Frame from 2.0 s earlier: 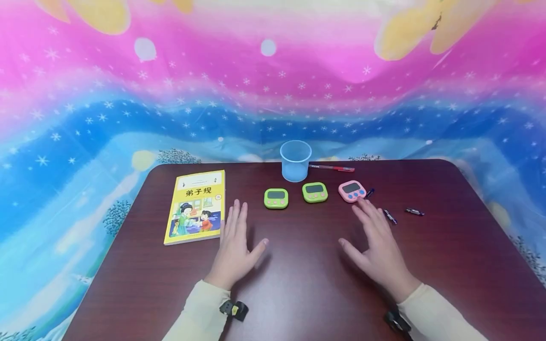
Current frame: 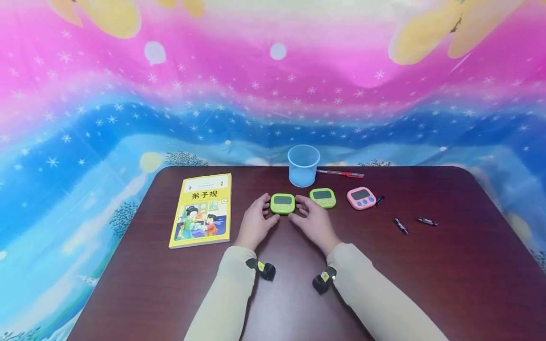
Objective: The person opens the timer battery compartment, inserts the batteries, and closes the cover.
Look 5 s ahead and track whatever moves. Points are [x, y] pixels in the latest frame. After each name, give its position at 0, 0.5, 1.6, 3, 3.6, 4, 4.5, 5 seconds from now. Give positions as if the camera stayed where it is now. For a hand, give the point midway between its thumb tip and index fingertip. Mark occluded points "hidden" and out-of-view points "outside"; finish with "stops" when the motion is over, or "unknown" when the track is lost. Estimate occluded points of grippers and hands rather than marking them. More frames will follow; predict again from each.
green digital timer: [282, 203] [284, 204] [303, 217] [327, 237] [330, 243] [328, 242] [326, 242] [322, 244]
left hand: [276, 204] [278, 206] [297, 220] [318, 238] [319, 242] [316, 242] [316, 242] [311, 239]
right hand: [295, 206] [296, 207] [320, 220] [349, 243] [350, 248] [344, 249] [343, 249] [338, 249]

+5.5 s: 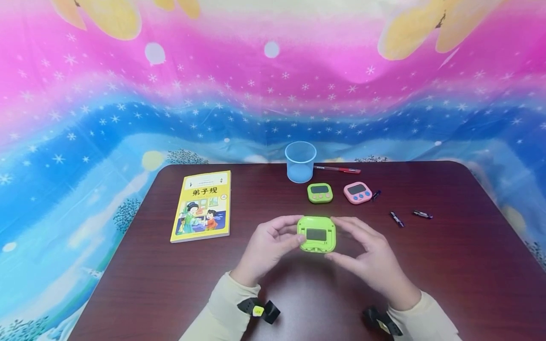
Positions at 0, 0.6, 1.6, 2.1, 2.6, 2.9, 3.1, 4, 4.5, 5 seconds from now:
green digital timer: [317, 234] [319, 234] [316, 245] [319, 251] [319, 252] [319, 247] [319, 247] [327, 242] [316, 233] [315, 233]
green battery cover: [317, 222] [320, 222] [317, 233] [319, 238] [319, 239] [319, 233] [320, 233] [340, 226] [354, 238] [361, 242]
left hand: [309, 230] [317, 235] [318, 229] [319, 238] [320, 239] [319, 233] [319, 234] [327, 240] [317, 235] [316, 234]
right hand: [331, 238] [337, 231] [327, 236] [326, 238] [323, 239] [326, 234] [329, 233] [348, 229] [364, 242] [369, 245]

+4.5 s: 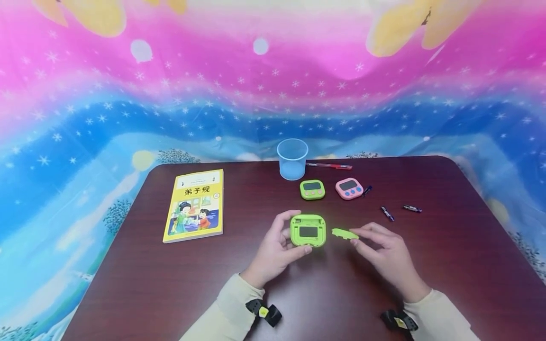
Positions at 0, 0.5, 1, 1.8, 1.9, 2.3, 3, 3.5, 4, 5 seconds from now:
green battery cover: [345, 234] [352, 238] [350, 246] stops
small black battery: [367, 190] [367, 190] [367, 190] [367, 190] [367, 190] [367, 190] [368, 192] [371, 191] [375, 195] [353, 198]
right hand: [355, 237] [360, 240] [359, 249] [362, 243] [364, 238] [373, 215] [373, 190] [374, 191] [381, 193] [363, 201]

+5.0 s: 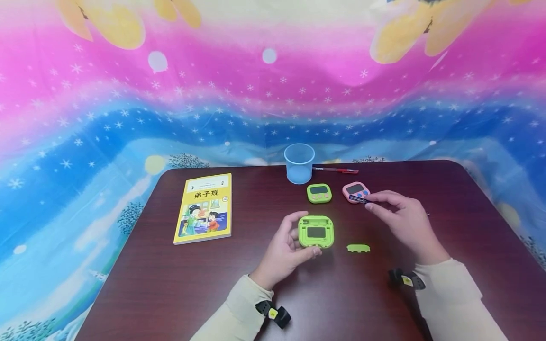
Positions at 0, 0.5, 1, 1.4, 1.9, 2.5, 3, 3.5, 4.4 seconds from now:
green digital timer: [316, 231] [317, 233] [321, 237] [321, 237] [319, 235] [324, 242] [322, 241] [317, 236] [308, 227]
small black battery: [359, 199] [348, 207] [332, 224] [323, 228] [321, 226] [324, 234] [322, 232] [318, 227] [308, 219]
left hand: [317, 232] [319, 233] [322, 236] [323, 237] [320, 235] [326, 243] [325, 242] [320, 237] [310, 229]
right hand: [369, 203] [359, 210] [344, 227] [337, 230] [335, 226] [339, 235] [337, 232] [333, 231] [362, 244]

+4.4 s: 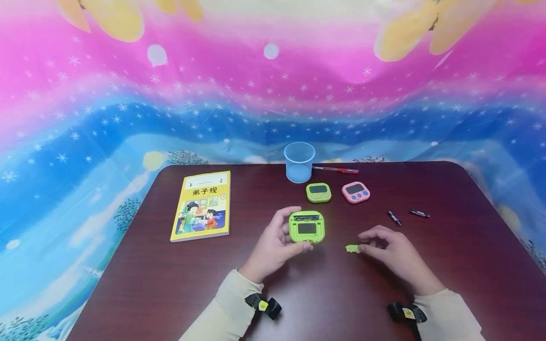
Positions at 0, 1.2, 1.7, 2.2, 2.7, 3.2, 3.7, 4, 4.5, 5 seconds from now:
green digital timer: [307, 226] [308, 228] [308, 228] [309, 229] [314, 233] [321, 240] [327, 245] [326, 244] [326, 244] [322, 242]
green battery cover: [354, 248] [358, 252] [358, 248] [349, 241] [344, 237] [343, 237] [337, 235] [330, 233] [326, 233] [322, 230]
small black battery: [307, 218] [309, 220] [309, 220] [309, 220] [315, 225] [320, 230] [320, 235] hidden hidden hidden
left hand: [309, 228] [311, 229] [311, 229] [312, 230] [316, 234] [324, 240] [330, 245] [330, 244] [330, 243] [325, 236]
right hand: [361, 244] [366, 253] [367, 252] [360, 243] [356, 239] [355, 238] [350, 234] [344, 231] [336, 231] [330, 231]

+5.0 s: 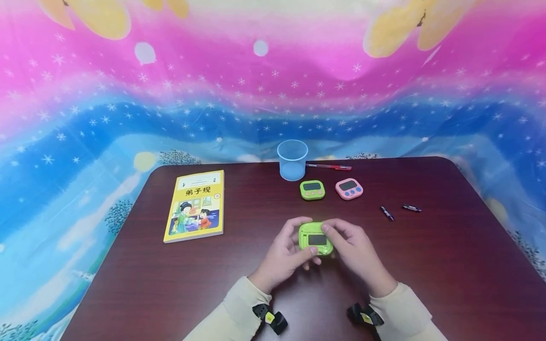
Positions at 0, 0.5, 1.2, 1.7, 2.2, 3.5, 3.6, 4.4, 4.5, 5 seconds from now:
green digital timer: [316, 239] [306, 237] [310, 238] [318, 231] [316, 237] [315, 235] [314, 236] [308, 239] [307, 240] [302, 253]
left hand: [318, 233] [307, 226] [310, 228] [310, 230] [315, 236] [312, 235] [310, 234] [313, 238] [311, 236] [308, 240]
right hand: [323, 228] [315, 228] [319, 228] [328, 224] [323, 229] [316, 236] [314, 238] [311, 238] [313, 240] [306, 253]

